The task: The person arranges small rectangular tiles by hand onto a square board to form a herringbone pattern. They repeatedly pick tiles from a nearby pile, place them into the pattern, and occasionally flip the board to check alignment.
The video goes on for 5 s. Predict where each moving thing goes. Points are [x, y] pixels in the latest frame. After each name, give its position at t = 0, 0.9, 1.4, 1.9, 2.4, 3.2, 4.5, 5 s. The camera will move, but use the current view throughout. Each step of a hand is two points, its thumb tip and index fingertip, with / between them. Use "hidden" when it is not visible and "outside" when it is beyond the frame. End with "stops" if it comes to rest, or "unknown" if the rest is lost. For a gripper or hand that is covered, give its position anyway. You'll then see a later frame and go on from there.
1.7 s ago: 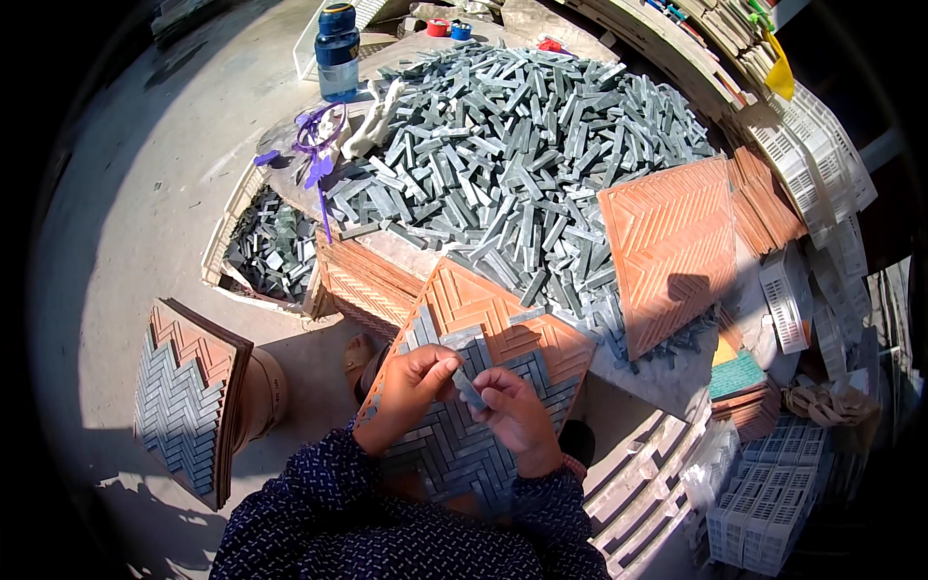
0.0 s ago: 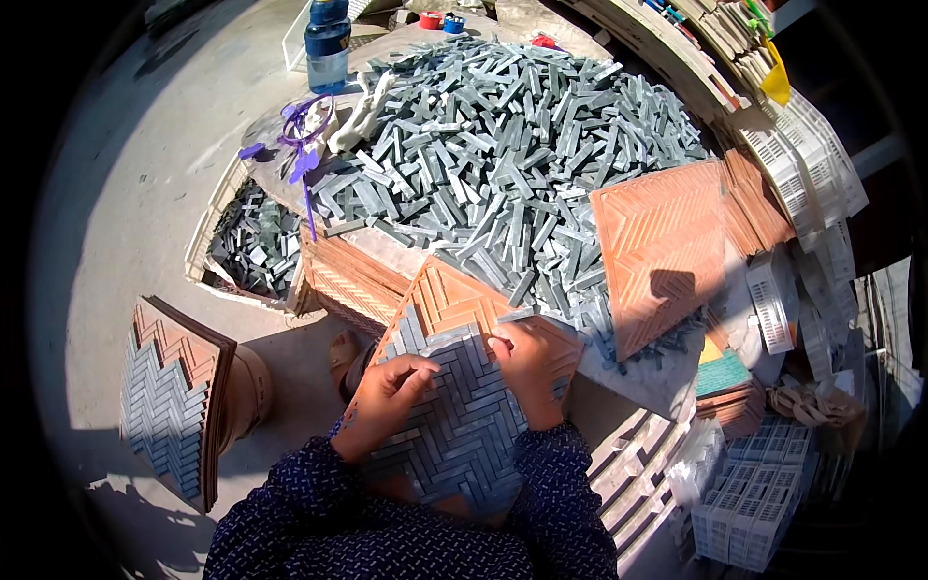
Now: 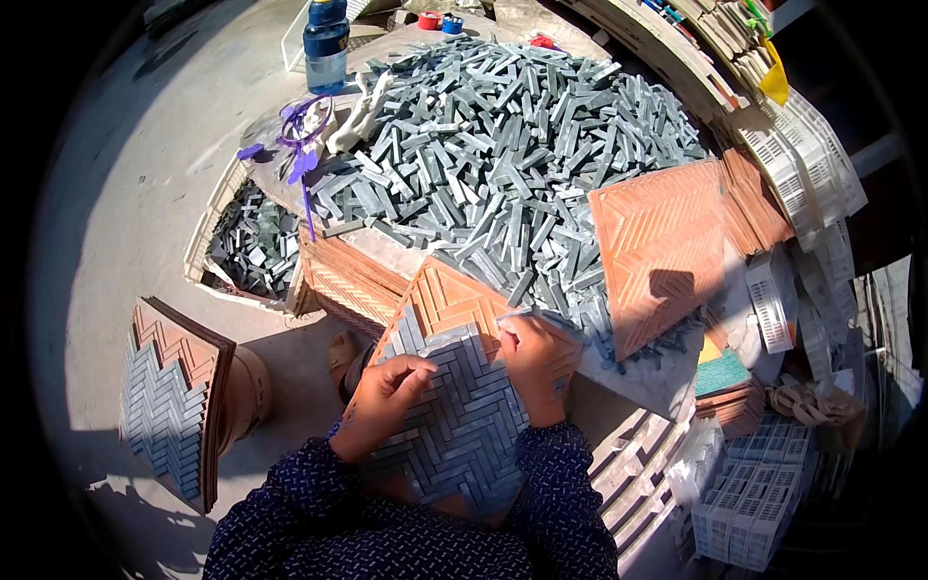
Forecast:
small gray rectangular tile: [513, 316] [487, 349] [478, 368] [429, 325] [401, 319] hidden hidden hidden
small gray rectangular tile: hidden hidden hidden hidden hidden hidden [466, 261] [475, 366]
left hand: [424, 373]/[436, 373] [455, 378]/[459, 363] [452, 385]/[456, 385] [415, 333]/[421, 336] [388, 323]/[401, 330] [451, 271]/[462, 259] [441, 265]/[445, 250] [452, 361]/[465, 343]
right hand: [504, 335]/[505, 321] [494, 352]/[484, 337] [475, 372]/[475, 354] [525, 383]/[516, 373] [522, 394]/[516, 388] [516, 411]/[512, 403] [523, 413]/[520, 406] [503, 368]/[478, 361]

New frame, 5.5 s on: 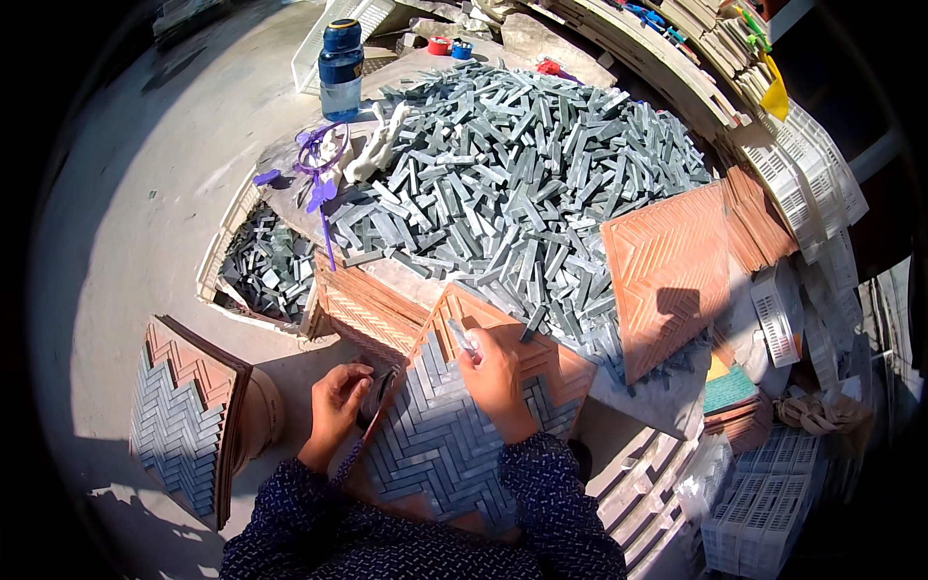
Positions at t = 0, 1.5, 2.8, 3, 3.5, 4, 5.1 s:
small gray rectangular tile: [534, 322] [534, 322] [537, 313] [516, 337] [495, 349] hidden hidden
left hand: [365, 379]/[367, 373] [439, 354]/[443, 308] [257, 299]/[261, 290] [279, 351]/[283, 346] [294, 347]/[295, 344] [316, 354]/[321, 347] [387, 453]/[388, 409]
right hand: [464, 351]/[468, 334] [514, 355]/[517, 346] [531, 318]/[548, 307] [519, 337]/[522, 315] [498, 360]/[490, 343] [582, 404]/[586, 390] [537, 460]/[515, 450]

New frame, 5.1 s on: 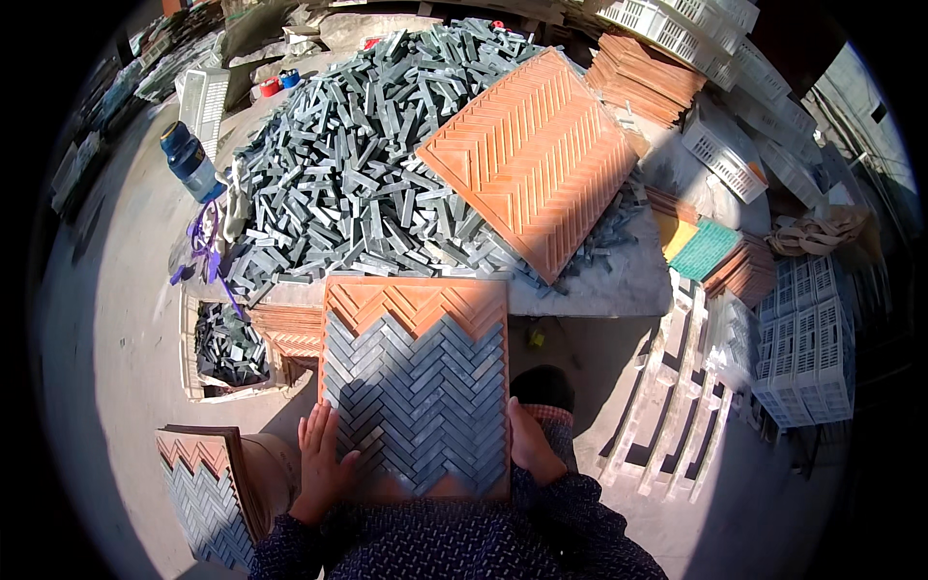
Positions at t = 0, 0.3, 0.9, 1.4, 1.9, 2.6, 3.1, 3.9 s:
orange board filled with gray herringbone tiles: [415, 389] [414, 385] [361, 405] [361, 393] [257, 473] [224, 498] [228, 496] [207, 492]
left hand: [357, 451]/[335, 411] [320, 469]/[326, 453] [299, 481]/[319, 455] [298, 463]/[323, 446] [252, 563]/[255, 531] [234, 573]/[231, 549] [234, 569]/[261, 568] [210, 520]/[214, 529]
right hand: [509, 400]/[485, 400] [514, 408]/[484, 406] [431, 461]/[403, 465] [469, 414]/[457, 383] [364, 452]/[350, 432] [375, 440]/[368, 435] stops

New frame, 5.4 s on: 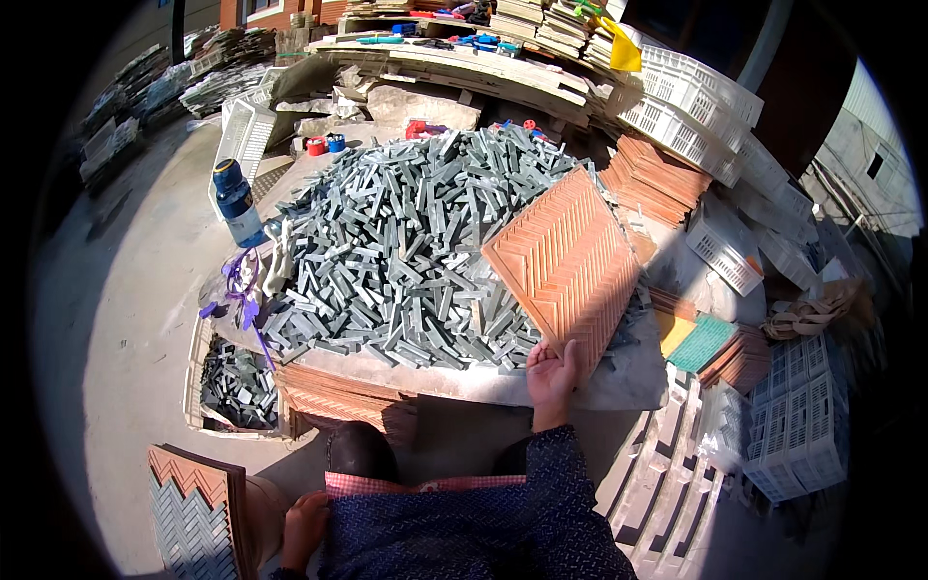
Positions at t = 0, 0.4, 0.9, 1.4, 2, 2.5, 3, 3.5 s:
empty orange herringbone board: [566, 268] [536, 349] [432, 474] [430, 462] [438, 459] stops
left hand: [326, 513]/[324, 500] [348, 452]/[378, 438] [358, 517]/[366, 506] [354, 492]/[359, 485] [399, 285]/[376, 255] [431, 320]/[424, 293] [423, 306]/[417, 282] [432, 323]/[428, 301]
right hand: [572, 343]/[557, 335] [566, 482]/[568, 448] [524, 560]/[517, 543] [513, 553]/[512, 539] [538, 288]/[564, 270] [453, 317]/[474, 282] [470, 306]/[481, 285] [456, 325]/[472, 297]

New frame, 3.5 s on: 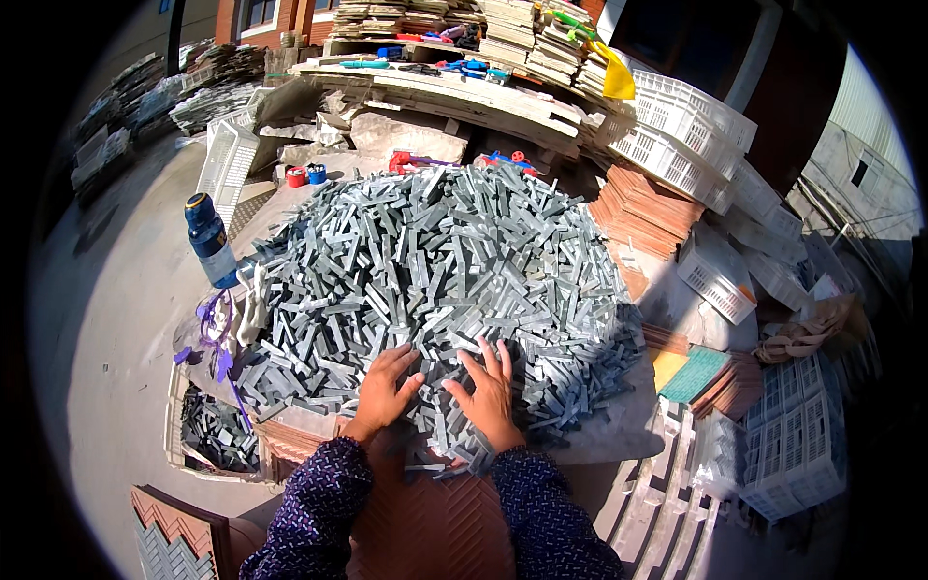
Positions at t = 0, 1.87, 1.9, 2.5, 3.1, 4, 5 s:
left hand: [421, 379]/[416, 354] [402, 531]/[392, 491] [412, 528]/[407, 487] [404, 510]/[402, 458] [398, 498]/[397, 452] [402, 521]/[398, 503] outside
right hand: [446, 381]/[464, 351] [446, 505]/[461, 468] [437, 501]/[452, 464] [431, 485]/[427, 450] [466, 492]/[464, 457] [461, 509]/[475, 493] outside/[518, 578]

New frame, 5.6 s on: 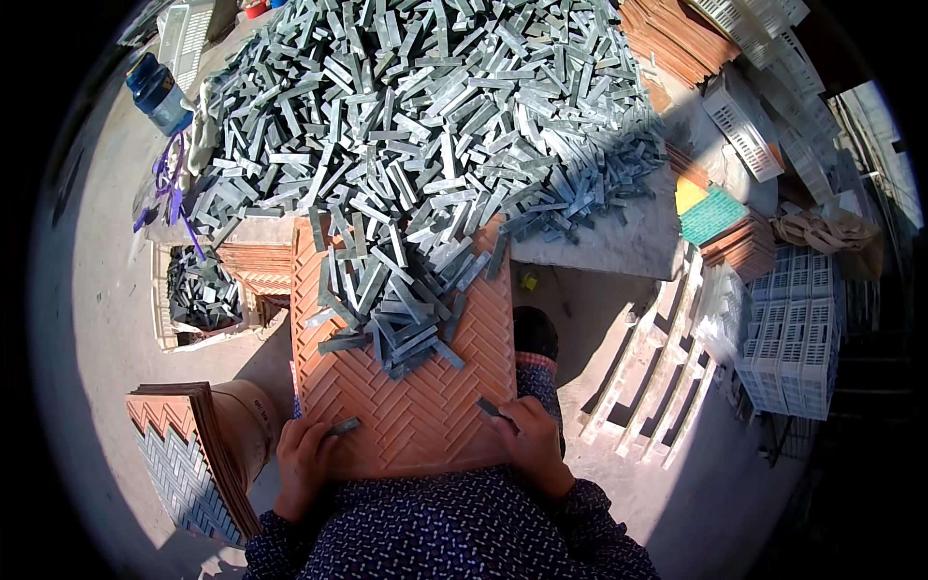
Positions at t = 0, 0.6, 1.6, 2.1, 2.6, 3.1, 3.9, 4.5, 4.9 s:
small gray rectangular tile: [342, 428] [329, 426] [396, 437] [397, 433] [398, 430] [380, 425] hidden hidden hidden
small gray rectangular tile: hidden hidden hidden hidden hidden hidden [440, 303] [512, 388] [497, 396]
left hand: [331, 441]/[325, 427] [322, 441]/[312, 427] [387, 454]/[381, 434] [386, 451]/[373, 430] [383, 447]/[367, 419] [368, 439]/[367, 426] [395, 327]/[400, 303] [361, 367]/[354, 357] [354, 396]/[346, 377]
right hand: [496, 421]/[503, 408] [497, 404]/[498, 388] [417, 445]/[406, 402] [422, 437]/[410, 397] [423, 432]/[414, 398] [424, 430]/[415, 399] [443, 311]/[447, 291] [518, 402]/[520, 383] [505, 409]/[506, 393]

